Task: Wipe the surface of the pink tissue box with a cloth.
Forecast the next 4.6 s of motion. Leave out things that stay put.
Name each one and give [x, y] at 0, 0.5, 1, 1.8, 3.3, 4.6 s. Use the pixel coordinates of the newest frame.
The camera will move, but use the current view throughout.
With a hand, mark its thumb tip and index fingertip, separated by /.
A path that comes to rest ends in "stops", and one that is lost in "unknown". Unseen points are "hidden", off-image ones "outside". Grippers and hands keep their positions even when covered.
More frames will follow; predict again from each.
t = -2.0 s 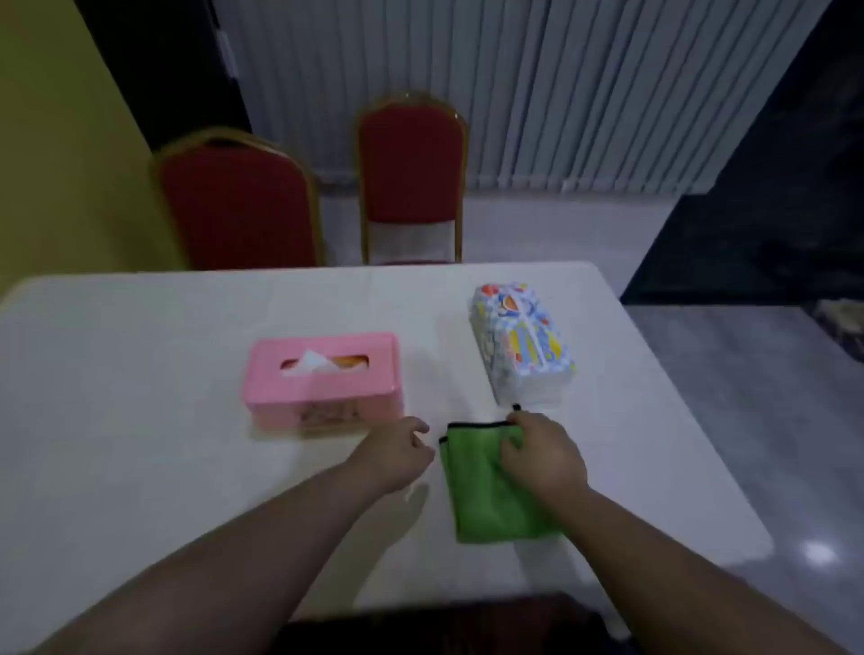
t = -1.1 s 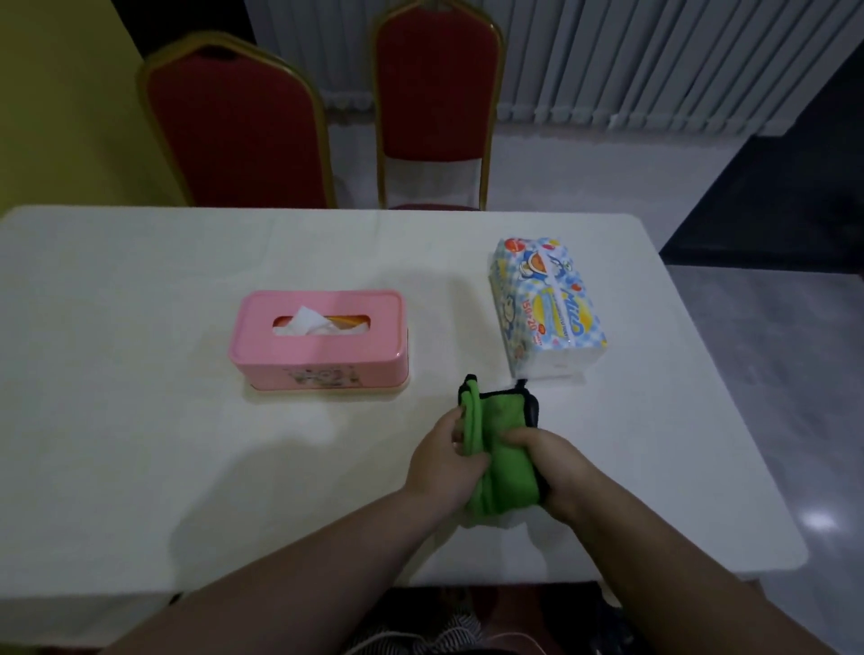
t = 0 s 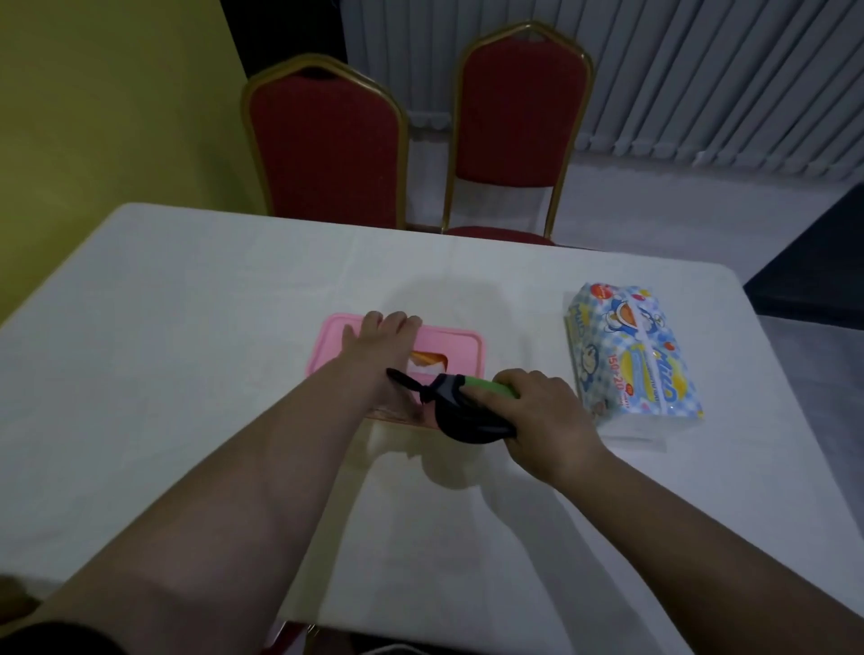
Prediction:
green cloth with black trim: [481, 406] [497, 390] [495, 471] [446, 452] [502, 439] [448, 429]
pink tissue box cover: [397, 367] [406, 400] [418, 431] [401, 439] [417, 434] [411, 469]
beige tissue box base: [402, 423] [415, 462] [410, 490] [402, 540] [418, 491] hidden
left hand: [421, 413]/[419, 324] [421, 458]/[436, 353] [372, 451]/[426, 341] [361, 358]/[372, 342] [325, 387]/[338, 377] [392, 352]/[410, 363]
right hand: [511, 429]/[474, 391] [525, 405]/[488, 380] [523, 464]/[480, 448] [440, 464]/[434, 427] [479, 446]/[502, 442] [435, 438]/[449, 436]

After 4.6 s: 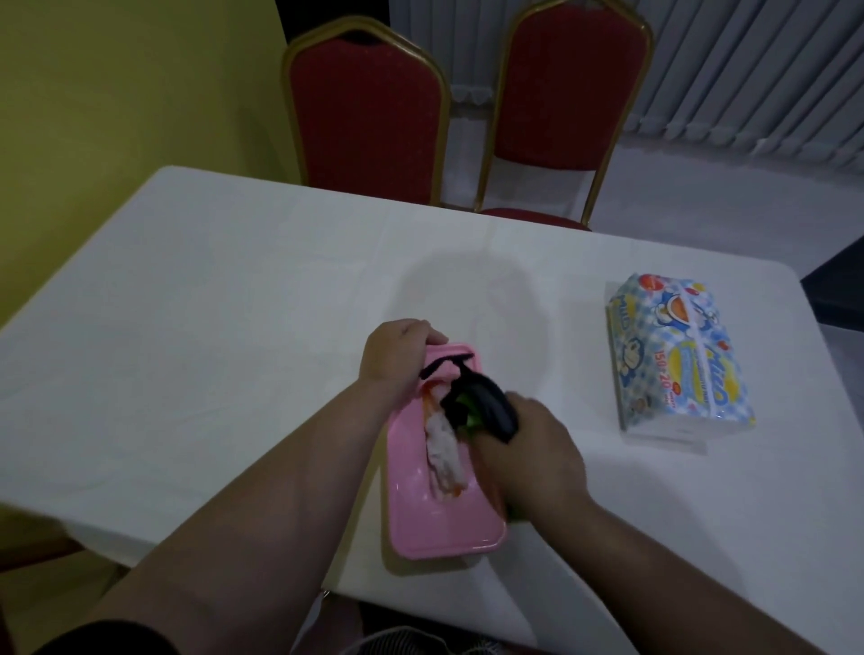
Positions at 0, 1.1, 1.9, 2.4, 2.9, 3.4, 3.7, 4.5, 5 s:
green cloth with black trim: [483, 415] [520, 544] [521, 427] [547, 474] [547, 448] [535, 485] [513, 539] [504, 388] [548, 461]
pink tissue box cover: [443, 452] [438, 458] [433, 448] [432, 422] [444, 419] [417, 444] [406, 457] [430, 468] [447, 450]
left hand: [429, 332]/[447, 345] [479, 370]/[439, 337] [501, 399]/[483, 326] [494, 467]/[489, 359] [485, 487]/[525, 373] [415, 370]/[352, 320] [392, 368]/[373, 358] [434, 365]/[415, 346] [517, 412]/[512, 331]
right hand: [470, 423]/[484, 422] [505, 495]/[519, 527] [505, 379]/[498, 400] [537, 431]/[546, 466] [534, 410]/[533, 441] [504, 432]/[530, 468] [499, 508]/[489, 492] [478, 365]/[491, 399] [543, 406]/[546, 448]

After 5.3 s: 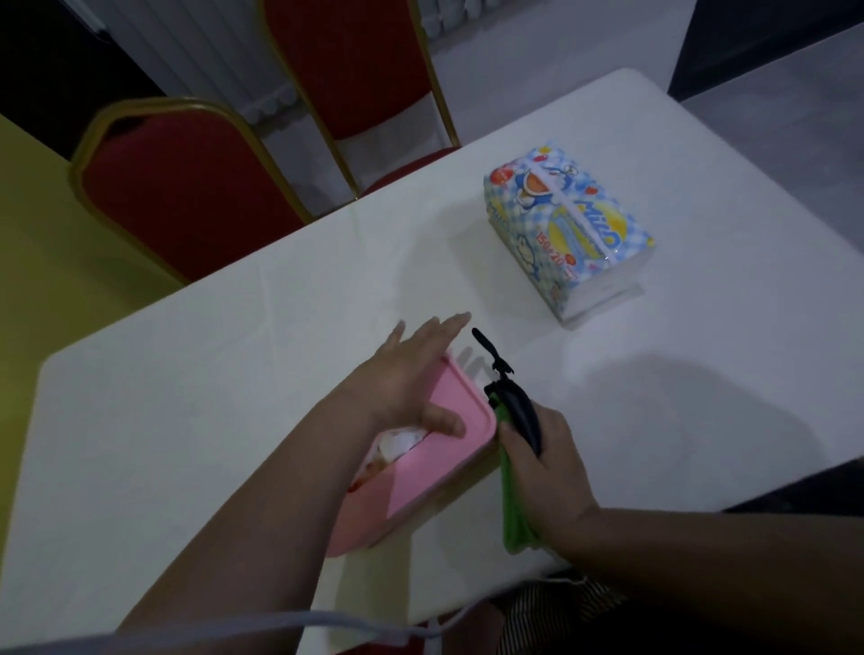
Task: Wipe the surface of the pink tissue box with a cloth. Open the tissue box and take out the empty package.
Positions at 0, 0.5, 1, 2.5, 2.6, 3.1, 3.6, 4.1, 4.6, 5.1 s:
green cloth with black trim: [514, 462] [502, 433] [457, 360] [640, 378] stops
pink tissue box cover: [405, 456] [391, 447] [392, 450] [388, 463] [388, 463] [388, 440] [394, 437] [391, 431] [359, 405] [240, 428]
beige tissue box base: hidden hidden hidden hidden hidden [440, 484] [446, 482] [449, 474] [448, 427] [439, 431]
left hand: [466, 430]/[465, 310] [453, 391]/[414, 343] [454, 392]/[415, 344] [493, 419]/[426, 340] [511, 444]/[430, 337] [499, 433]/[416, 326] [501, 437]/[425, 326] [493, 441]/[419, 317] [355, 396]/[281, 295] [133, 383]/[132, 364]
right hand: [498, 419]/[492, 410] [495, 384]/[489, 392] [441, 339]/[461, 377] [541, 412]/[531, 404] [526, 399]/[517, 393] [473, 377]/[442, 410] [479, 379]/[452, 400] [483, 377]/[456, 395] [506, 365]/[488, 378] [504, 374]/[500, 365]

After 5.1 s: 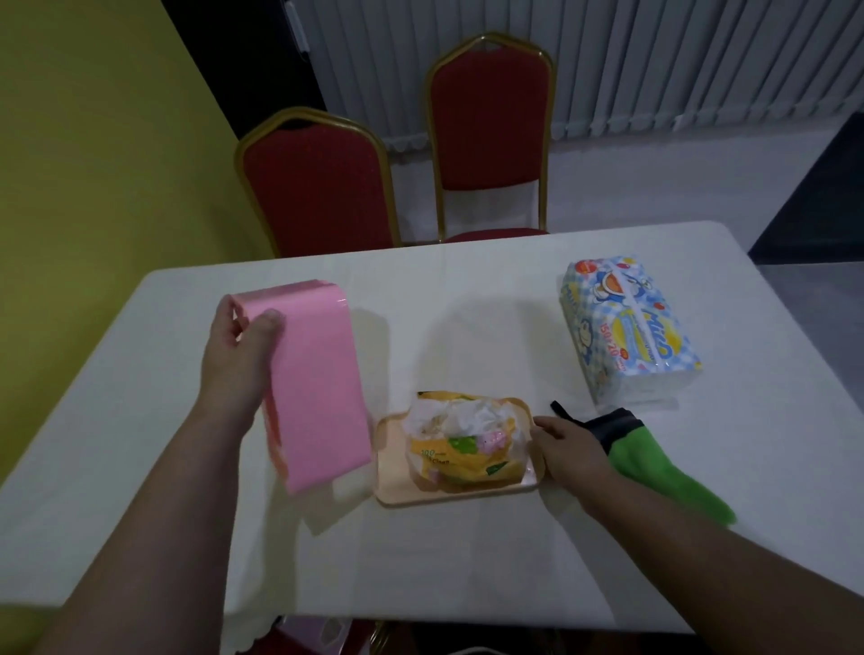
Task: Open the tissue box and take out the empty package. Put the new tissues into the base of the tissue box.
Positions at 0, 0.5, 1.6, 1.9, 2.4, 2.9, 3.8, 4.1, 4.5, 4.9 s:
pink tissue box cover: [305, 382] [306, 400] [296, 407] stops
beige tissue box base: [455, 458] [464, 461] [472, 482] stops
empty yellow tissue wrapper: [466, 440] [466, 440] [467, 438] [510, 401] [784, 419] [752, 425] stops
blue cartoon tissue pack: [628, 331] [628, 331] [628, 331] [628, 331] [628, 331] [628, 331] [626, 325] [614, 311] [486, 336] [453, 413]
left hand: [271, 311]/[258, 299] [358, 341]/[281, 310] [423, 434]/[439, 433] [458, 389]/[474, 395] [595, 377]/[600, 373] [613, 375]/[609, 368] [608, 302]/[567, 257] [578, 288]/[552, 260] [435, 341]/[414, 343] [391, 438]/[374, 446]
right hand: [532, 428]/[529, 421] [538, 460]/[516, 435] [467, 475]/[476, 413] [528, 440]/[535, 385] [773, 443]/[824, 434] [763, 441]/outside [644, 351]/[648, 374] [643, 343]/[652, 350] [548, 329]/[539, 322] [509, 384]/[495, 381]

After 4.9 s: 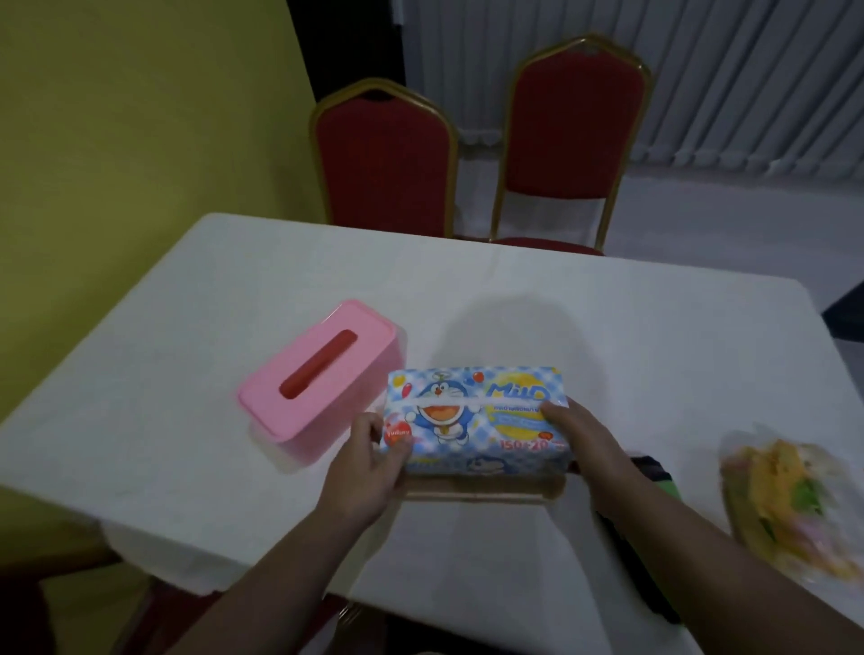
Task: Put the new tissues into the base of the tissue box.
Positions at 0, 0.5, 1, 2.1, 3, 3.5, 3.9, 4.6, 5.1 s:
blue cartoon tissue pack: [477, 420] [473, 442] [470, 443] [481, 437] [473, 444] stops
clear plastic tear strip: hidden hidden hidden hidden [613, 412] [773, 382] [677, 418] [663, 424] [651, 429]
left hand: [410, 431]/[391, 434] [407, 455]/[394, 442] [381, 429]/[388, 440] [381, 466]/[399, 393] [410, 460]/[419, 398] [406, 458]/[420, 400] [410, 461]/[422, 399] [421, 419]/[422, 406] [441, 423]/[449, 400]
right hand: [540, 405]/[525, 398] [538, 429]/[530, 436] [532, 431]/[567, 413] [379, 412]/[380, 417] [665, 407]/[662, 422] [827, 373]/[821, 391] [753, 387]/[738, 381] [583, 403]/[583, 399] [519, 449]/[518, 432]

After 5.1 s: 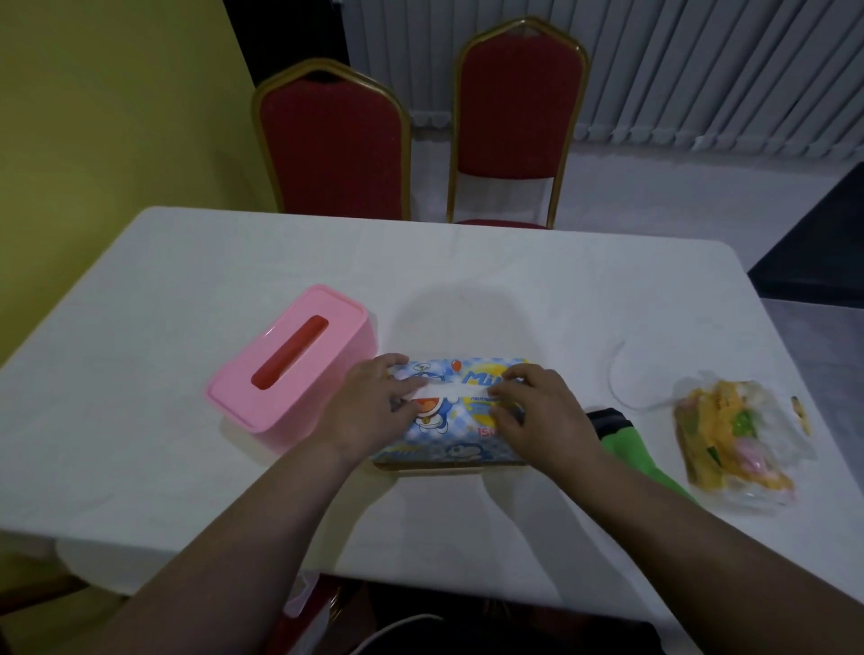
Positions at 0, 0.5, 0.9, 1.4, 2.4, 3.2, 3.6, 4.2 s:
white tissue sheet: [452, 390] [449, 393] [448, 385] [448, 382] [452, 382] [449, 374] [457, 376] [460, 373]
left hand: [422, 395]/[427, 373] [423, 402]/[424, 403] [401, 390]/[418, 392] [410, 386]/[419, 381] [419, 367]/[421, 370] [401, 375]/[407, 365] [452, 393]/[437, 374] [416, 364]/[418, 377]
right hand: [497, 412]/[495, 397] [475, 393]/[470, 372] [478, 380]/[477, 374] [479, 363]/[480, 369] [482, 371]/[476, 374] [479, 370]/[494, 371] [470, 387]/[472, 371] [501, 354]/[503, 366]

